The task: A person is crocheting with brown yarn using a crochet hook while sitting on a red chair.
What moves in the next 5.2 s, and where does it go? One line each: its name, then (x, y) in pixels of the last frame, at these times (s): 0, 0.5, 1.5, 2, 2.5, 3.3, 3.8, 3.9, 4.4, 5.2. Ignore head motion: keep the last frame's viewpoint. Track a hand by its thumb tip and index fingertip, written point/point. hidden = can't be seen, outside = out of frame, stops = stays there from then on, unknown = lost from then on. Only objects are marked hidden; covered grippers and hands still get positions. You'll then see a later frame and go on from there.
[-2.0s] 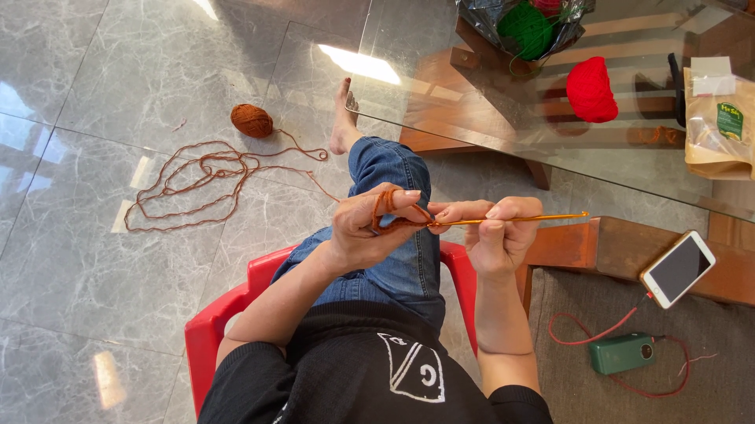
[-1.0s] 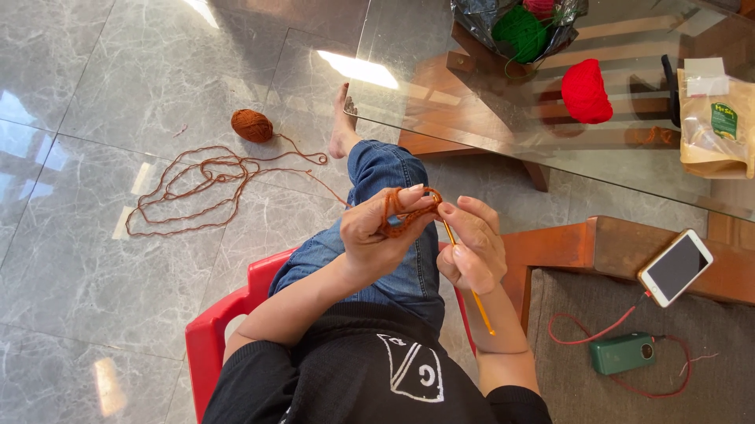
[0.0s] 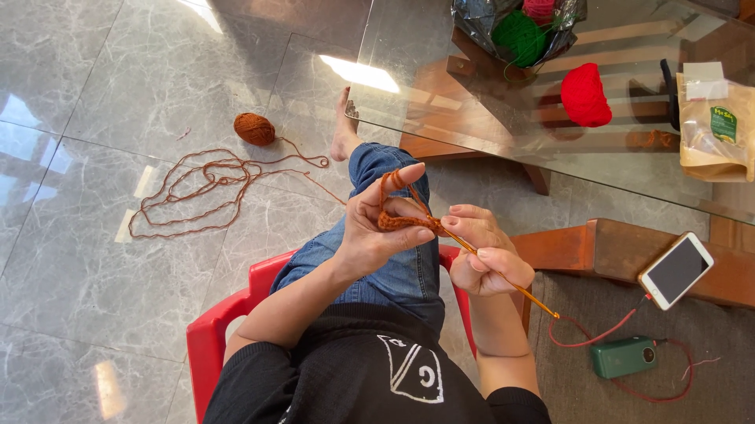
orange crochet hook: (493, 266) (479, 260) (506, 262) (496, 217) (476, 241) (497, 269) (511, 273) (508, 282) (509, 281) (491, 217)
brown yarn crochet piece: (407, 221) (408, 224) (406, 218) (428, 227) (419, 220) (412, 226) (412, 232) (412, 232) (420, 242) (443, 226)
left hand: (434, 239)/(417, 165) (438, 234)/(393, 153) (431, 223)/(416, 166) (459, 264)/(454, 184) (445, 224)/(428, 162) (437, 240)/(433, 176) (438, 249)/(445, 193) (443, 247)/(445, 189) (431, 245)/(445, 201) (450, 241)/(452, 206)
right hand: (472, 272)/(477, 258) (463, 268)/(467, 257) (497, 269)/(499, 256) (496, 217)/(495, 215) (467, 241)/(469, 237) (486, 280)/(488, 254) (505, 280)/(503, 261) (500, 286)/(502, 269) (508, 287)/(506, 275) (495, 217)/(488, 216)

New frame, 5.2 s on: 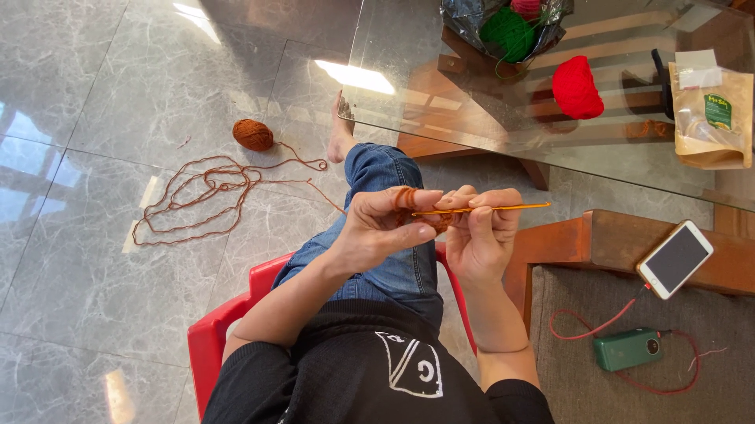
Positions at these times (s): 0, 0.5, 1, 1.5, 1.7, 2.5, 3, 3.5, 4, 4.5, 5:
orange crochet hook: (481, 210) (495, 223) (530, 234) (506, 226) (491, 215) (488, 253) (483, 205) (499, 212) (493, 205) (506, 236) (465, 230)
brown yarn crochet piece: (434, 220) (449, 251) (484, 272) (466, 259) (443, 243) (427, 234) (403, 226) (403, 227) (402, 233) (416, 231) (421, 221)
left hand: (440, 234)/(441, 199) (386, 178)/(401, 173) (414, 215)/(389, 224) (423, 239)/(409, 240) (377, 236)/(421, 171) (464, 256)/(446, 170) (433, 232)/(422, 187) (439, 239)/(433, 184) (419, 225)/(422, 204) (431, 248)/(426, 190) (432, 235)/(413, 154)
right hand: (485, 209)/(479, 209) (503, 219)/(495, 221) (547, 228)/(532, 230) (519, 222)/(507, 224) (497, 210)/(488, 213) (483, 261)/(479, 255) (495, 205)/(485, 201) (504, 214)/(497, 211) (499, 210)/(489, 206) (498, 244)/(496, 233) (450, 234)/(454, 225)

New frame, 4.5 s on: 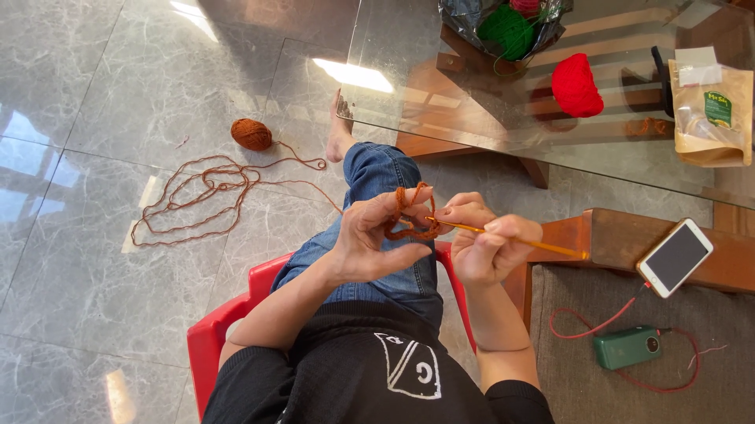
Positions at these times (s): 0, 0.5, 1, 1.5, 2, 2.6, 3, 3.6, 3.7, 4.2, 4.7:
orange crochet hook: (505, 237) (464, 230) (440, 239) (476, 211) (486, 205) (494, 218) (494, 220) (496, 242) (493, 250) (470, 273) (484, 245)
brown yarn crochet piece: (415, 232) (419, 221) (407, 231) (409, 222) (403, 222) (408, 226) (403, 225) (399, 224) (400, 223) (406, 214) (418, 209)
left hand: (430, 249)/(425, 190) (431, 235)/(411, 155) (430, 222)/(381, 157) (430, 235)/(412, 163) (422, 231)/(415, 179) (418, 225)/(412, 197) (417, 226)/(413, 189) (418, 224)/(417, 191) (417, 223)/(415, 192) (434, 218)/(412, 177) (430, 233)/(404, 154)
right hand: (497, 245)/(495, 233) (449, 235)/(453, 226) (424, 231)/(435, 233) (488, 211)/(478, 209) (492, 207)/(486, 202) (499, 220)/(494, 216) (496, 223)/(492, 219) (484, 243)/(479, 240) (478, 251)/(474, 242) (447, 261)/(466, 259) (471, 250)/(471, 238)

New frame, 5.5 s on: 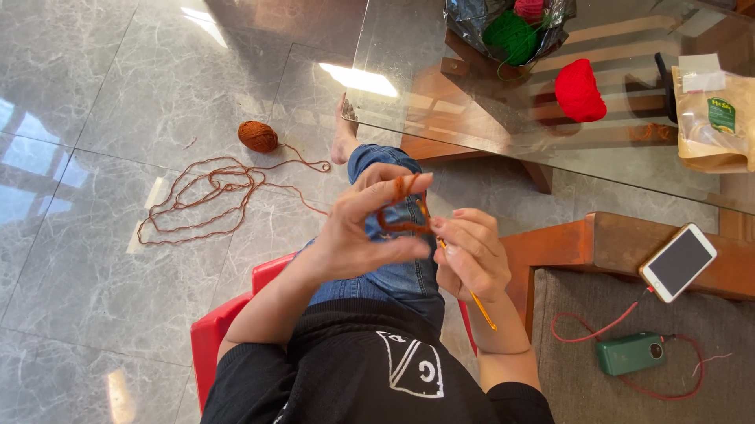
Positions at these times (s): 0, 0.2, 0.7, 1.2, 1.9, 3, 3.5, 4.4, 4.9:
orange crochet hook: (464, 277) (459, 259) (471, 258) (464, 257) (496, 265) (511, 245) (529, 257) (477, 199) (494, 219)
brown yarn crochet piece: (407, 226) (416, 220) (411, 224) (408, 225) (404, 220) (451, 281) (469, 302) (430, 217) (424, 213)
left hand: (420, 249)/(423, 183) (447, 241)/(432, 172) (446, 237)/(430, 166) (437, 229)/(418, 177) (427, 220)/(422, 184) (372, 178)/(384, 181) (386, 196)/(392, 142) (432, 256)/(429, 147) (454, 221)/(424, 147)
right hand: (431, 255)/(443, 256) (439, 250)/(449, 252) (451, 258)/(453, 249) (446, 255)/(458, 251) (485, 273)/(487, 254) (525, 238)/(512, 238) (549, 251)/(530, 252) (488, 195)/(482, 192) (495, 220)/(496, 218)

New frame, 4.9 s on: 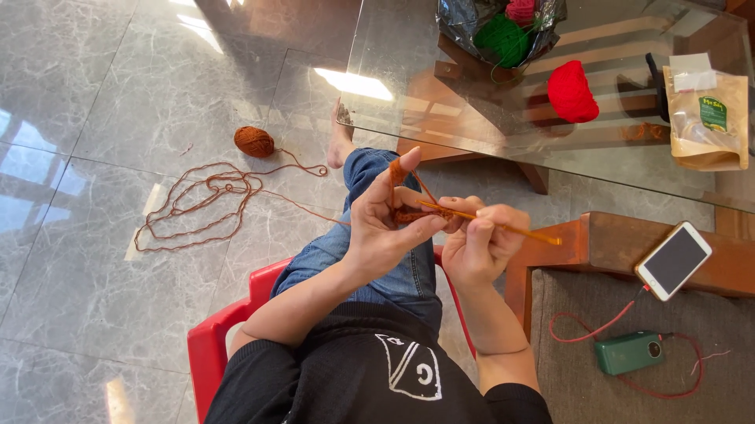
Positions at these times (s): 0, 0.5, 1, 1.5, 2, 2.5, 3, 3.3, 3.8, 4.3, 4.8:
orange crochet hook: (487, 220) (450, 247) (478, 255) (489, 266) (502, 255) (468, 224) (486, 218) (489, 254) (496, 224) (493, 212) (504, 225)
brown yarn crochet piece: (418, 216) (400, 224) (395, 222) (395, 225) (397, 228) (409, 231) (434, 229) (437, 227) (446, 236) (435, 236) (429, 243)
left hand: (447, 223)/(416, 150) (434, 225)/(415, 169) (427, 237)/(418, 175) (427, 239)/(425, 180) (412, 253)/(430, 213) (443, 234)/(431, 189) (429, 238)/(427, 199) (446, 236)/(438, 194) (442, 241)/(438, 204) (434, 242)/(433, 226) (430, 243)/(429, 245)
right hand: (488, 221)/(490, 219) (429, 233)/(438, 237) (467, 260)/(468, 247) (481, 269)/(489, 256) (502, 259)/(499, 253) (465, 225)/(462, 224) (492, 218)/(489, 217) (470, 249)/(467, 243) (510, 231)/(500, 225) (503, 215)/(494, 213) (506, 227)/(497, 226)

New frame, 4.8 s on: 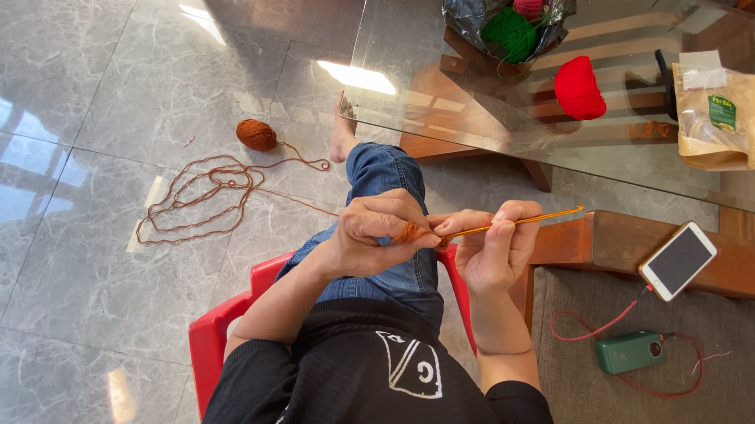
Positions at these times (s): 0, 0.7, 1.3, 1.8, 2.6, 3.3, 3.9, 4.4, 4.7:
orange crochet hook: (510, 224) (506, 257) (489, 282) (454, 264) (453, 262) (495, 278) (483, 227) (493, 235) (454, 252)
brown yarn crochet piece: (434, 241) (426, 244) (429, 232) (416, 227) (411, 220) (411, 222) (425, 235) (419, 232) (417, 237)
left hand: (435, 242)/(434, 244) (425, 235)/(419, 241) (432, 228)/(426, 228) (439, 239)/(426, 213) (436, 234)/(405, 148) (429, 231)/(418, 179) (449, 248)/(433, 187) (444, 250)/(429, 173) (444, 237)/(420, 180)
right hand: (512, 226)/(503, 225) (492, 258)/(488, 252) (469, 283)/(482, 267) (435, 259)/(446, 260) (437, 255)/(441, 256) (485, 283)/(489, 264) (491, 232)/(486, 224) (497, 241)/(491, 233) (437, 250)/(449, 254)

